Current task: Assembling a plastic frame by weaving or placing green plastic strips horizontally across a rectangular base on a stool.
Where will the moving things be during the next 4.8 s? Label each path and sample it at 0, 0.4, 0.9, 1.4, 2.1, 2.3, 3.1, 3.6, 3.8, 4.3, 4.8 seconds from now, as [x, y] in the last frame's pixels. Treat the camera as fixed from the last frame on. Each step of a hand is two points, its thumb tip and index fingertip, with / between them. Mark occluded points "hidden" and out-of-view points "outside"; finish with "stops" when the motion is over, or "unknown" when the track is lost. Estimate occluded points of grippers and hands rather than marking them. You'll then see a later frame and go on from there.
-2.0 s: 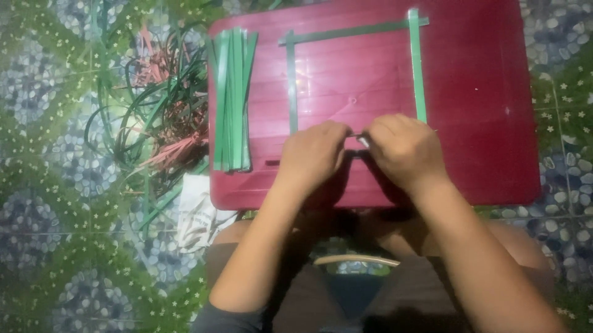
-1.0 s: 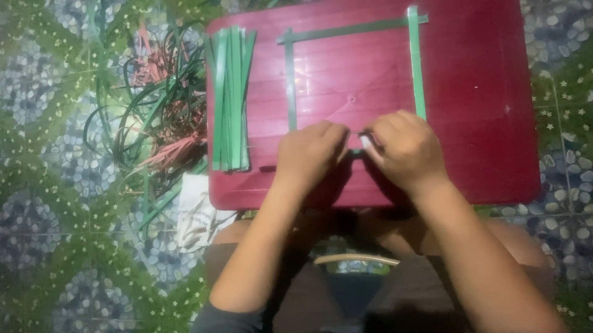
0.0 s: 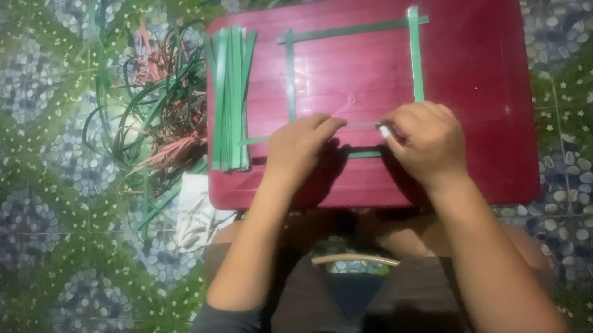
green plastic strip: [332, 128] [334, 129] [329, 122] [390, 112] [370, 130] [371, 130] [372, 131] [362, 134] [361, 135] [390, 122] [370, 121]
left hand: [334, 137]/[341, 123] [340, 146]/[342, 125] [334, 139]/[337, 120] [286, 121]/[291, 104] [275, 126]/[277, 123] [275, 127]/[276, 123] [293, 137]/[285, 121] [279, 128]/[279, 120] [273, 134]/[272, 121] [279, 136]/[281, 127] [281, 111]/[285, 118]
right hand: [384, 122]/[389, 123] [390, 114]/[391, 126] [400, 129]/[403, 104] [473, 81]/[473, 78] [447, 107]/[448, 104] [445, 110]/[446, 109] [443, 114]/[444, 113] [432, 119]/[436, 119] [432, 120]/[435, 121] [469, 92]/[472, 92] [448, 101]/[443, 96]

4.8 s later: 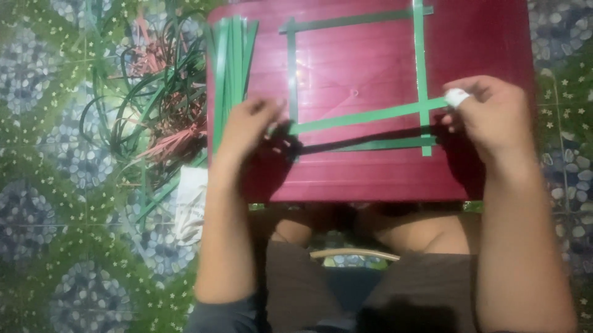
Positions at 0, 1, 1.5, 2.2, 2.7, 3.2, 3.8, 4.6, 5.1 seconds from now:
green plastic strip: [372, 116] [355, 126] [356, 79] [426, 92] [427, 130] [435, 129] [447, 136] [449, 124] [452, 136]
left hand: [282, 103]/[287, 111] [273, 132]/[281, 124] [266, 95]/[269, 101] [347, 123]/[330, 95] [347, 126]/[350, 123] [349, 125]/[344, 117] [358, 136]/[353, 130] [359, 143]/[355, 138] [364, 147]/[360, 143]
right hand: [453, 96]/[448, 90] [440, 111]/[432, 102] [444, 101]/[448, 72] [438, 110]/[425, 76] [397, 130]/[389, 114] [391, 127]/[386, 127] [386, 133]/[377, 130] [388, 131]/[380, 132] [380, 135]/[377, 138]

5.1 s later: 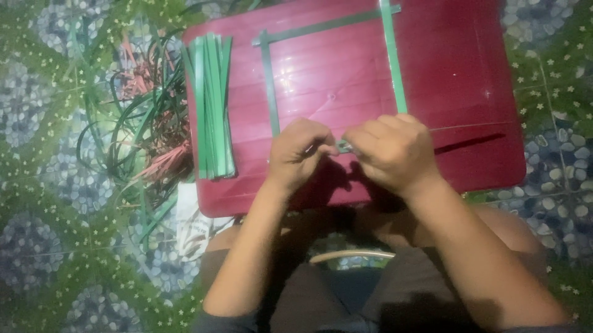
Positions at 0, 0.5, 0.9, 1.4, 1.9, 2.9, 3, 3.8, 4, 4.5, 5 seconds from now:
green plastic strip: [423, 131] [422, 127] [426, 125] [423, 123] [391, 121] [371, 113] [378, 113] [373, 119] [370, 119] [360, 127] [355, 130]
left hand: [337, 151]/[335, 147] [337, 147]/[333, 143] [338, 149]/[337, 146] [336, 149]/[333, 143] [302, 117]/[300, 116] [273, 130]/[273, 116] [265, 128]/[265, 117] [262, 131]/[263, 123] [263, 134]/[263, 123] [265, 140]/[265, 126] [266, 141]/[265, 125]
right hand: [353, 137]/[351, 140] [353, 137]/[348, 140] [347, 139]/[351, 147] [347, 137]/[348, 139] [370, 124]/[369, 121] [387, 119]/[380, 110] [391, 117]/[378, 110] [379, 121]/[369, 121] [379, 120]/[368, 119] [370, 129]/[360, 128] [365, 124]/[360, 135]

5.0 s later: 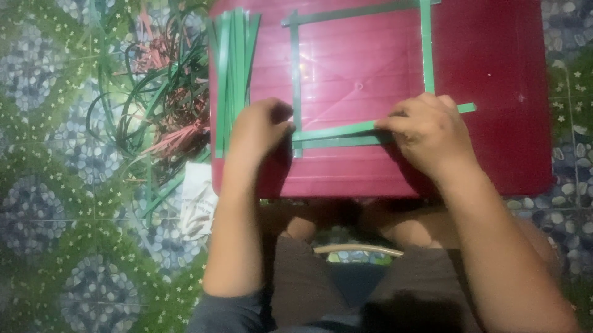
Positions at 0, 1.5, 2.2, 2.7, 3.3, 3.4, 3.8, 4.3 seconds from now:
green plastic strip: [382, 124] [359, 127] [367, 125] [370, 128] [363, 130] stops
left hand: [289, 127]/[289, 111] [280, 124]/[274, 134] [289, 125]/[283, 135] [296, 131]/[287, 135] [284, 133]/[282, 133] [283, 133]/[282, 134] [289, 132]/[287, 134] [278, 131]/[288, 132]
right hand: [393, 119]/[387, 129] [474, 83]/[472, 56] [462, 97]/[455, 83] [456, 99]/[453, 87] [452, 101]/[449, 101] stops

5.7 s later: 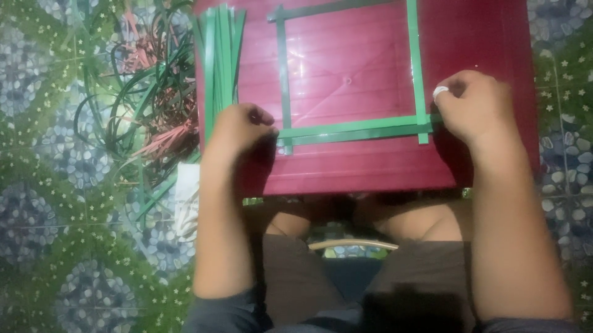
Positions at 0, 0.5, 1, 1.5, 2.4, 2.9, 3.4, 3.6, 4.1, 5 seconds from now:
green plastic strip: hidden hidden hidden hidden [252, 75] [386, 90] [413, 80] [408, 82] [383, 95] [366, 104]
left hand: [275, 132]/[271, 127] [273, 132]/[271, 127] [273, 132]/[272, 126] [275, 129]/[271, 124] [245, 94]/[248, 89] [303, 117]/[309, 107] [253, 99]/[257, 94] [257, 101]/[263, 97] [270, 111]/[269, 109] [269, 114]/[275, 117]
right hand: [444, 91]/[439, 93] [445, 91]/[437, 93] [442, 90]/[436, 93] [442, 86]/[439, 88] [425, 85]/[425, 73] [442, 63]/[445, 77] [483, 51]/[486, 45] [473, 55]/[479, 45] [442, 77]/[452, 62] [423, 89]/[437, 82]

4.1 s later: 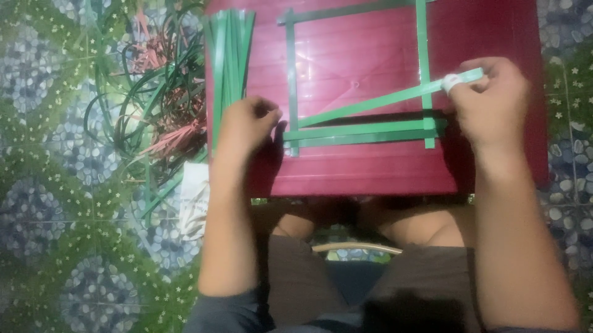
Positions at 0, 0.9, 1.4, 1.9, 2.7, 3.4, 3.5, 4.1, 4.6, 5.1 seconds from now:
green plastic strip: [391, 98] [374, 107] [368, 113] [365, 115] [361, 119] stops
left hand: [278, 112]/[277, 110] [277, 115]/[283, 118] [265, 119]/[281, 116] [272, 122]/[280, 116] [275, 122]/[282, 121] stops
right hand: [451, 81]/[462, 67] [432, 93]/[446, 86] [424, 100]/[439, 96] [419, 102]/[440, 99] [436, 106]/[439, 105] [436, 109]/[438, 108] [436, 109]/[438, 108] [436, 109]/[439, 107] [445, 103]/[447, 105] [442, 103]/[446, 105]

